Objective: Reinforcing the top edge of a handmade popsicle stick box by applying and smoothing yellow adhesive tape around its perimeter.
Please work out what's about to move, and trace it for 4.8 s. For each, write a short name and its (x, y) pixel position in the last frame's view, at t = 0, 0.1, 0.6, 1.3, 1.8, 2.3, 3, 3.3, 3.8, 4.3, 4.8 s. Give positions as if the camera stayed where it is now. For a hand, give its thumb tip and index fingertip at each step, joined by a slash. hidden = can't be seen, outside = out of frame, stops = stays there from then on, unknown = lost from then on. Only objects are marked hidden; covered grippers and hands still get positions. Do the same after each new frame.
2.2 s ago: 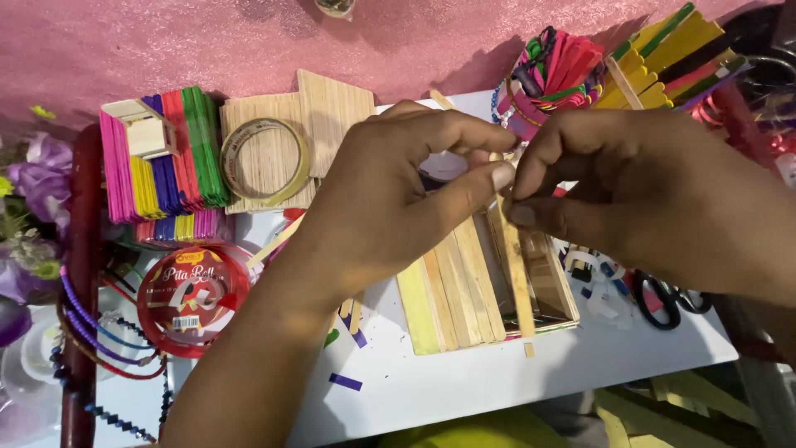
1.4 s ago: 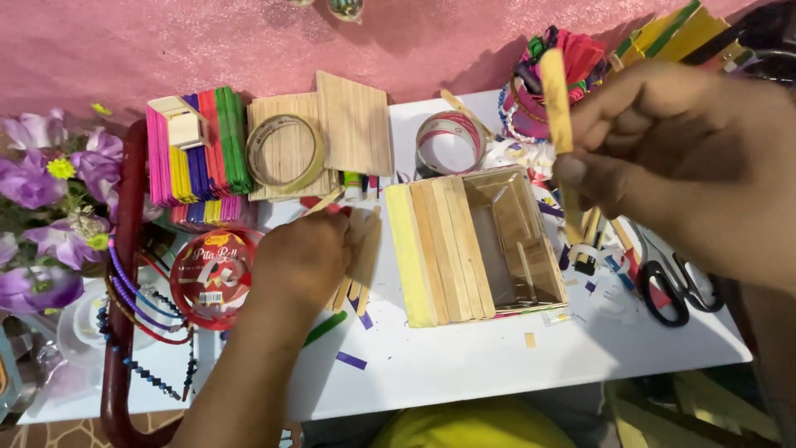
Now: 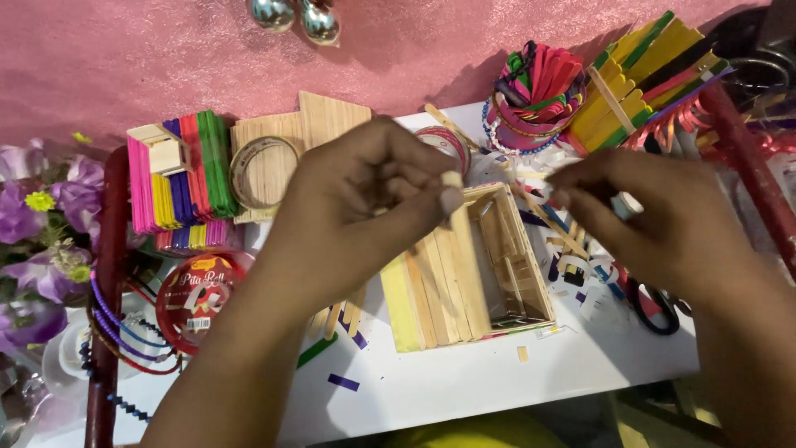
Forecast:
plain wooden popsicle stick: (465, 255) (491, 262) (489, 257) (482, 262) (478, 263) (478, 264) stops
left hand: (453, 201)/(447, 180) (471, 176)/(466, 175) (472, 178)/(469, 186) (451, 185)/(451, 190) (449, 190)/(450, 194) (439, 184)/(447, 191) (440, 193)/(446, 195) (441, 193)/(447, 198) (441, 193)/(445, 199) (443, 187)/(449, 190) (429, 163)/(434, 172)
right hand: (558, 205)/(559, 189) (554, 245)/(531, 226) (494, 249)/(491, 245) (478, 238)/(473, 232) (477, 238)/(472, 234) (478, 243)/(479, 240) (473, 238)/(471, 237) (473, 240)/(473, 242) (469, 247)/(472, 244) (566, 165)/(569, 162) (563, 210)/(572, 220)

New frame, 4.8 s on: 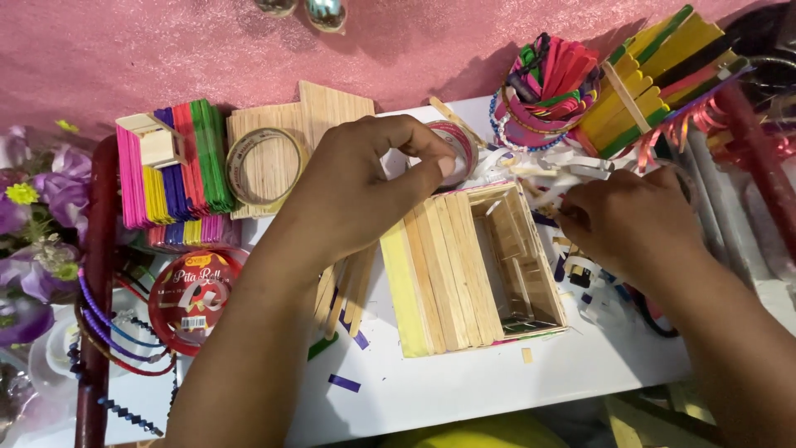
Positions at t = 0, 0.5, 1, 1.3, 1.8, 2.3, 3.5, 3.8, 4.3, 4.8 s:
plain wooden popsicle stick: hidden hidden (329, 274) (303, 258) (512, 230) (516, 262) (502, 264) stops
left hand: (444, 162)/(448, 172) (342, 249)/(326, 260) (337, 250)/(321, 265) (296, 239)/(287, 164) (503, 185)/(502, 140) (495, 180)/(497, 179) (477, 182)/(476, 192) (475, 182)/(472, 192) (470, 183)/(471, 192) (468, 185)/(472, 193)
right hand: (572, 210)/(580, 220) (586, 195)/(600, 201) (592, 207)/(598, 211) (607, 205)/(604, 206) (518, 223)/(520, 200) (508, 216)/(508, 200) (499, 225)/(496, 223) stops

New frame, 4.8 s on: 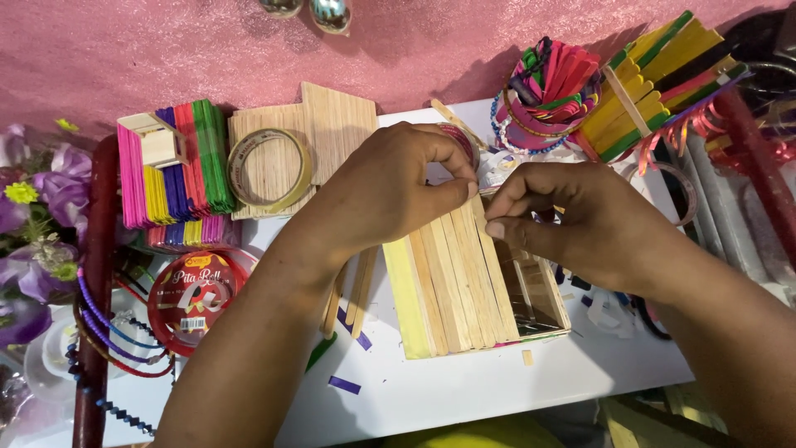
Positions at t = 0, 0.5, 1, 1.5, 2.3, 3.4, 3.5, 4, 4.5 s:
plain wooden popsicle stick: hidden hidden hidden hidden hidden (335, 283) (334, 277) (334, 265) (285, 280)
left hand: (468, 186)/(472, 194) (470, 182)/(470, 195) (471, 189)/(469, 192) (475, 189)/(471, 194) (473, 212)/(469, 187) (336, 282)/(320, 283) (338, 283)/(325, 274) (331, 278)/(325, 282) (298, 269)/(283, 263)
right hand: (494, 229)/(490, 223) (494, 229)/(490, 222) (491, 230)/(490, 225) (494, 234)/(488, 228) (497, 230)/(492, 224) (642, 158)/(644, 166) (645, 168)/(644, 170) (637, 199)/(633, 206) (632, 208)/(625, 213)

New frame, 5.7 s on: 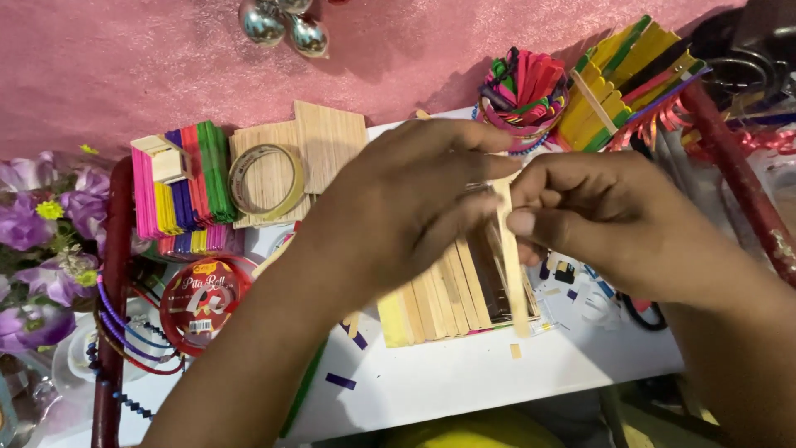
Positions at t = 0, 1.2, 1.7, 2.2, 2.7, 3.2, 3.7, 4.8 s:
plain wooden popsicle stick: (511, 255) (489, 257) (488, 258) (485, 258) (480, 258) stops
left hand: (494, 199)/(507, 170) (458, 180)/(472, 168) (447, 169)/(454, 176) (444, 172)/(452, 183) (446, 178)/(444, 195) (443, 182)/(443, 198) (445, 184)/(448, 199) (447, 190)/(447, 199)
right hand: (511, 222)/(516, 238) (490, 230)/(490, 244) (485, 231)/(500, 247) (485, 232)/(489, 245) (480, 236)/(485, 250) (474, 236)/(486, 252) stops

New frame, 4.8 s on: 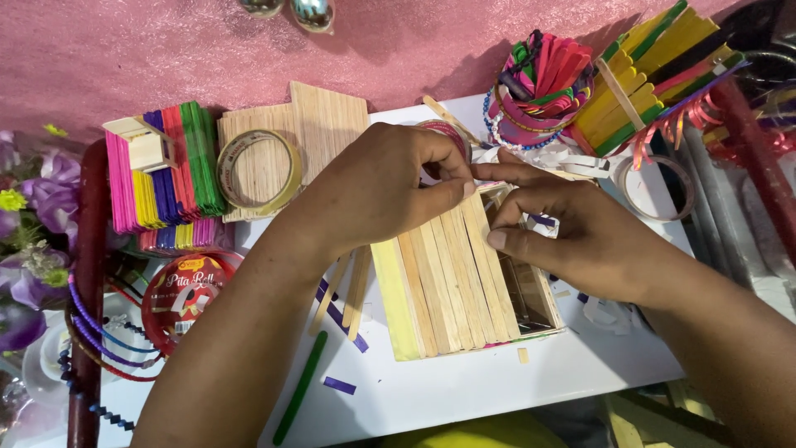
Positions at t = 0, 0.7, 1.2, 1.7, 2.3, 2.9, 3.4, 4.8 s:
pale wooden popsicle stick: (330, 292) (330, 292) (330, 292) (312, 280) (290, 265) (530, 210) (524, 243) (514, 260)
left hand: (465, 188)/(464, 198) (470, 198)/(464, 200) (394, 130)/(401, 137) (347, 282)/(329, 240) (279, 255)/(276, 246) (523, 189)/(515, 111) (498, 174)/(502, 156) (474, 181)/(485, 177)
right hand: (490, 235)/(500, 251) (494, 235)/(500, 247) (537, 213)/(538, 217) (633, 161)/(636, 181) (636, 187)/(632, 201) (535, 220)/(553, 196) (526, 233)/(515, 232) (519, 248)/(511, 243)

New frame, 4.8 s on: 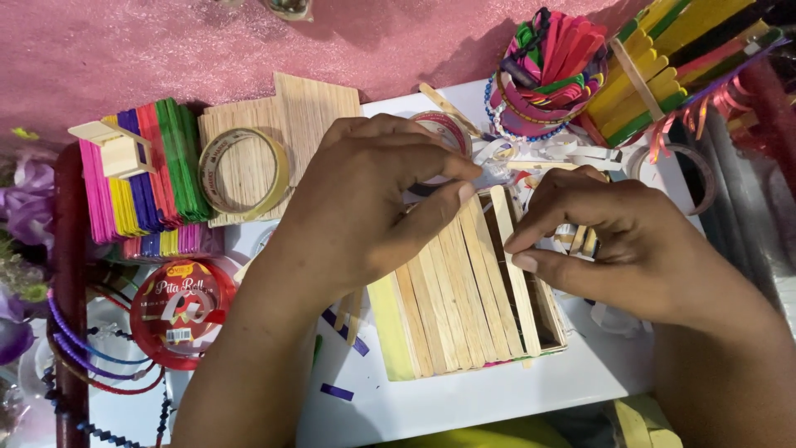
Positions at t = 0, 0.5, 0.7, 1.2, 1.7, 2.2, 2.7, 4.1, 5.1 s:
left hand: (469, 191)/(482, 184) (462, 207)/(474, 196) (467, 209)/(479, 207) (469, 211)/(480, 212) (470, 216)/(481, 206) (470, 214)/(480, 205) (470, 215)/(478, 207) (246, 148)/(265, 128) (288, 280)/(287, 282)
right hand: (520, 260)/(512, 254) (512, 269)/(508, 257) (511, 270)/(513, 259) (509, 267)/(507, 256) (506, 271)/(507, 259) (513, 272)/(504, 261) (515, 272)/(505, 258) (609, 173)/(586, 193) (623, 165)/(598, 183)

